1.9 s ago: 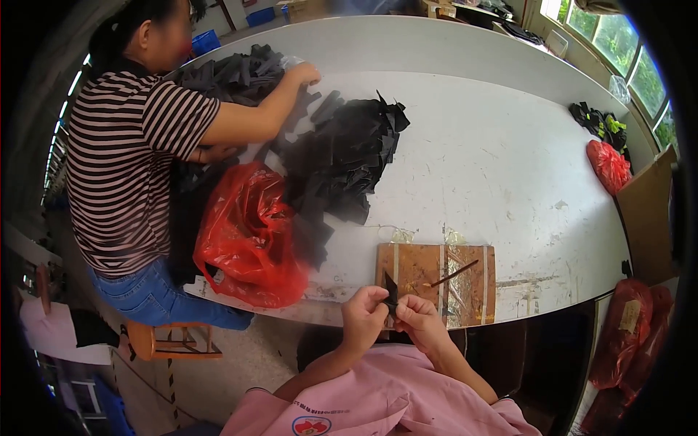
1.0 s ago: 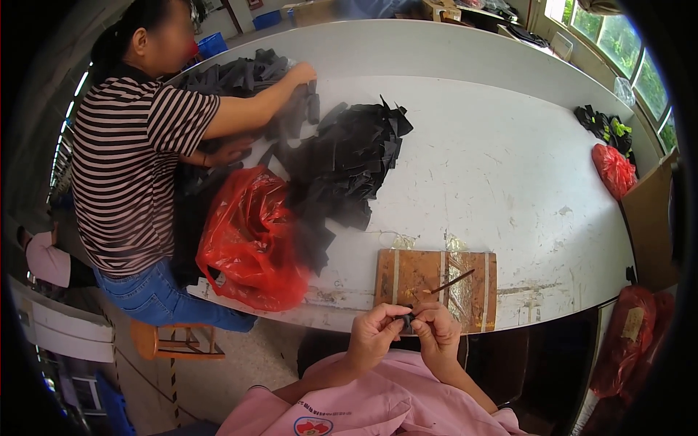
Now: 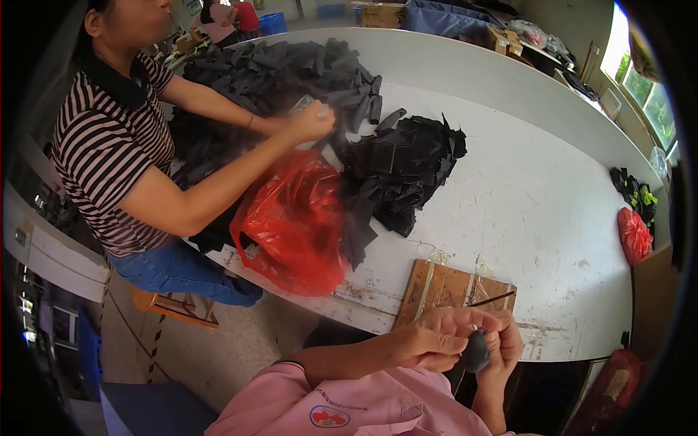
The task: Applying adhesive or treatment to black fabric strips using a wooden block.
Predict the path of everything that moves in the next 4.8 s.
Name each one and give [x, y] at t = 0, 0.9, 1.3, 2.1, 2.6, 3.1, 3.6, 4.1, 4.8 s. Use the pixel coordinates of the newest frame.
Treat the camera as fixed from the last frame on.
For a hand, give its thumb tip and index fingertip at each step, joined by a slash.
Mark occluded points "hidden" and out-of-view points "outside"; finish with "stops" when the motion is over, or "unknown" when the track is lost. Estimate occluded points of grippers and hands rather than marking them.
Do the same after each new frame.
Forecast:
black fabric strip: [476, 351] [502, 289] [502, 286] [505, 301] [508, 295] [495, 297] [494, 303] [487, 294] [578, 297]
left hand: [468, 339]/[495, 326] [492, 278]/[497, 275] [484, 273]/[489, 269] [495, 296]/[494, 295] [491, 297]/[490, 293] [482, 293]/[488, 289] [505, 306]/[506, 300] [484, 280]/[495, 278] [429, 275]/[427, 266]
right hand: [489, 329]/[485, 335] [505, 287]/[498, 286] [499, 287]/[492, 287] [492, 300]/[489, 298] [495, 297]/[490, 293] [474, 316]/[488, 306] [481, 313]/[484, 305] [477, 310]/[488, 306] [555, 304]/[531, 323]

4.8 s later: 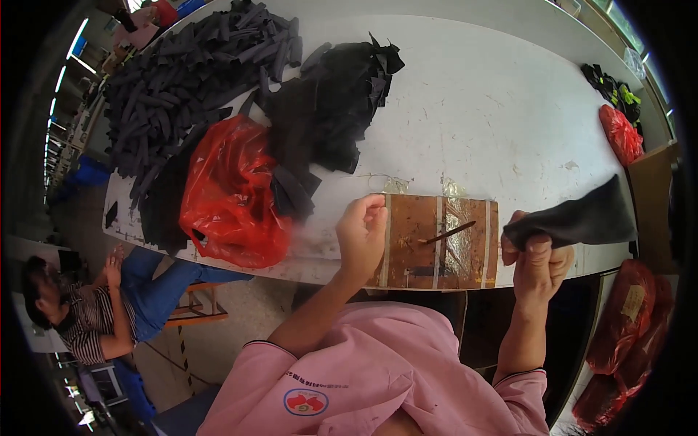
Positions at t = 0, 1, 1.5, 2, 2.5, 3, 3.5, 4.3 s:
black fabric strip: [292, 192] [313, 161] [354, 217] [371, 233] [375, 246] [356, 219] [372, 232] [392, 259]
left hand: [385, 211]/[381, 200] [305, 174]/[303, 174] [343, 231]/[343, 216] [340, 233]/[347, 236] [370, 241]/[371, 237] [367, 239]/[363, 233] [355, 240]/[352, 230] [388, 255]/[387, 245]
right hand: [542, 233]/[515, 256] [435, 308]/[435, 306] [346, 230]/[350, 229] [385, 244]/[381, 231] [368, 274]/[384, 235] [387, 240]/[385, 234] [380, 243]/[374, 244] [402, 253]/[408, 256]

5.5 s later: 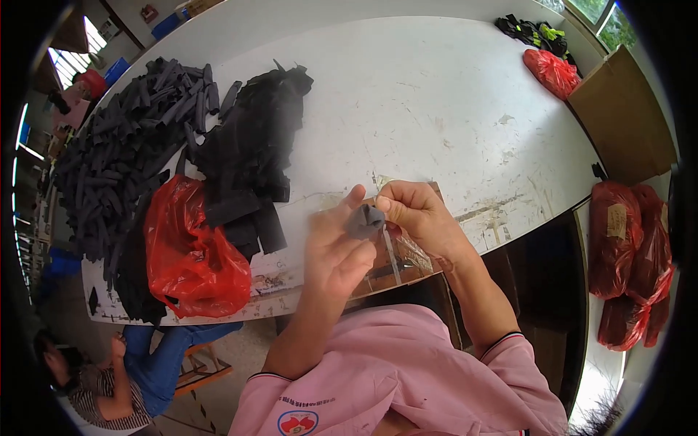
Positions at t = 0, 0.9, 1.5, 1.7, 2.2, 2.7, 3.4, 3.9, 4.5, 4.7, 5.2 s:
black fabric strip: [365, 221] [380, 222] [377, 225] [383, 220] [391, 228] [370, 234] [503, 269] hidden hidden hidden hidden
black fabric strip: [269, 229] [269, 229] [269, 229] [269, 229] [269, 229] [269, 229] [271, 229] [283, 229] [346, 266] [354, 266] [354, 270]
left hand: [344, 214]/[358, 195] [369, 223]/[361, 223] [375, 232]/[371, 228] [394, 228]/[389, 214] [386, 223]/[389, 209] [337, 220]/[346, 215] [269, 230]/[256, 230] [292, 240]/[289, 239] [353, 286]/[354, 290] [351, 285]/[353, 287] [352, 279]/[348, 279]
right hand: [376, 198]/[376, 218] [380, 241]/[402, 235] [378, 245]/[398, 240] [382, 240]/[398, 235] [381, 241]/[393, 232] [378, 250]/[403, 247] [495, 276]/[486, 294] [446, 286]/[449, 297] [359, 264]/[359, 258] [361, 264]/[365, 261] [371, 278]/[368, 270]

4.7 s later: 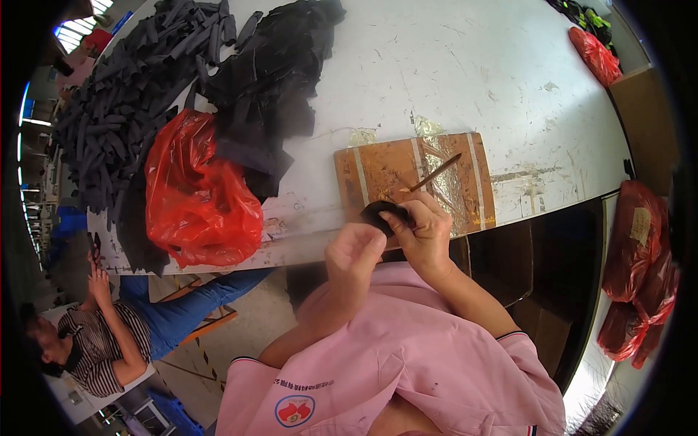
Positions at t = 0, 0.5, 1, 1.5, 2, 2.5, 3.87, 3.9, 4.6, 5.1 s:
black fabric strip: [384, 215] [383, 220] [381, 220] [384, 220] [381, 225] [378, 230] [366, 215] [371, 222] [403, 217] [457, 296]
left hand: [379, 237]/[380, 239] [381, 230]/[376, 229] [373, 234]/[374, 231] [371, 220]/[369, 213] [370, 221]/[369, 217] [364, 232]/[367, 234] [362, 223]/[357, 213] [363, 225]/[358, 215] [402, 226]/[401, 215] [434, 282]/[476, 230]
right hand: [392, 213]/[397, 210] [399, 230]/[399, 220] [394, 237]/[396, 230] [392, 233]/[394, 222] [388, 240]/[391, 233] [398, 239]/[397, 230] [382, 222]/[382, 229] [382, 221]/[383, 228] [410, 230]/[419, 226] [500, 186]/[488, 205]

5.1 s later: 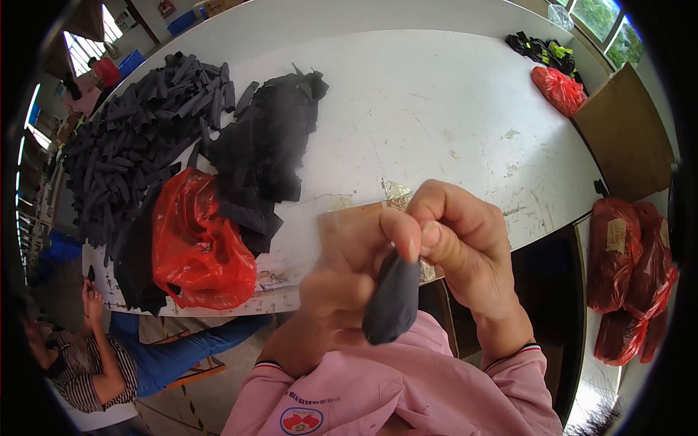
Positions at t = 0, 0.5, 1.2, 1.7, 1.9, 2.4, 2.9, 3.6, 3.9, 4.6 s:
black fabric strip: [393, 296] [373, 208] [374, 218] [402, 223] [394, 223] [390, 223] [507, 273] hidden hidden hidden
black fabric strip: [250, 218] [250, 218] [250, 218] [250, 218] [250, 218] [250, 218] [258, 219] [378, 286] [388, 273] [374, 285]
left hand: [376, 287]/[399, 252] [351, 208]/[367, 188] [365, 234]/[366, 219] [416, 226]/[413, 218] [378, 213]/[387, 202] [374, 212]/[382, 211] [246, 219]/[232, 222] [360, 291]/[351, 294] [360, 273]/[356, 271] [363, 282]/[362, 279]
right hand: [419, 225]/[419, 241] [388, 198]/[392, 218] [385, 241]/[402, 236] [390, 241]/[397, 235] [389, 238]/[404, 233] [389, 241]/[403, 241] [493, 280]/[484, 302] [377, 294]/[377, 286] [386, 281]/[394, 278] [369, 309]/[384, 285]

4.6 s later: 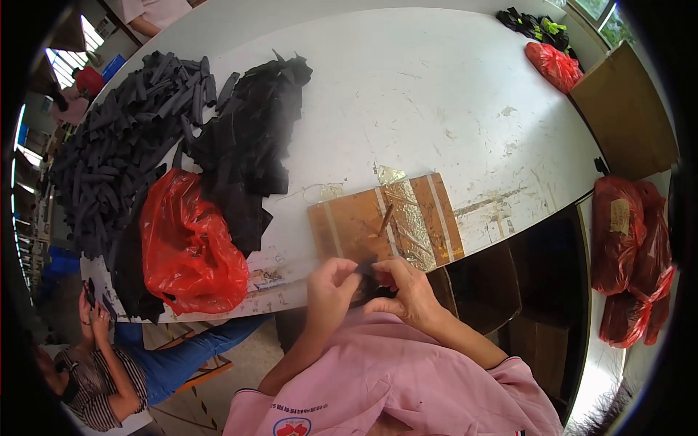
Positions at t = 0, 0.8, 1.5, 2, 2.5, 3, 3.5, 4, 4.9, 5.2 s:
black fabric strip: [369, 279] [366, 249] [370, 276] [423, 285] [388, 218] [386, 212] [379, 204] [370, 209] [377, 207] [384, 207]
left hand: [358, 275]/[357, 272] [356, 272]/[354, 263] [365, 279]/[363, 256] [356, 272]/[367, 224] [357, 202]/[370, 184] [347, 206]/[359, 185] [345, 204]/[356, 185] [354, 202]/[363, 183] [355, 210]/[358, 209] [377, 212]/[379, 196]
right hand: [366, 304]/[380, 277] [369, 270]/[372, 274] [378, 262]/[377, 268] [389, 233]/[396, 241] [398, 192]/[397, 221] [386, 190]/[384, 217] [386, 185]/[390, 213] [381, 190]/[383, 212] [391, 229]/[391, 203] [384, 232]/[402, 230]

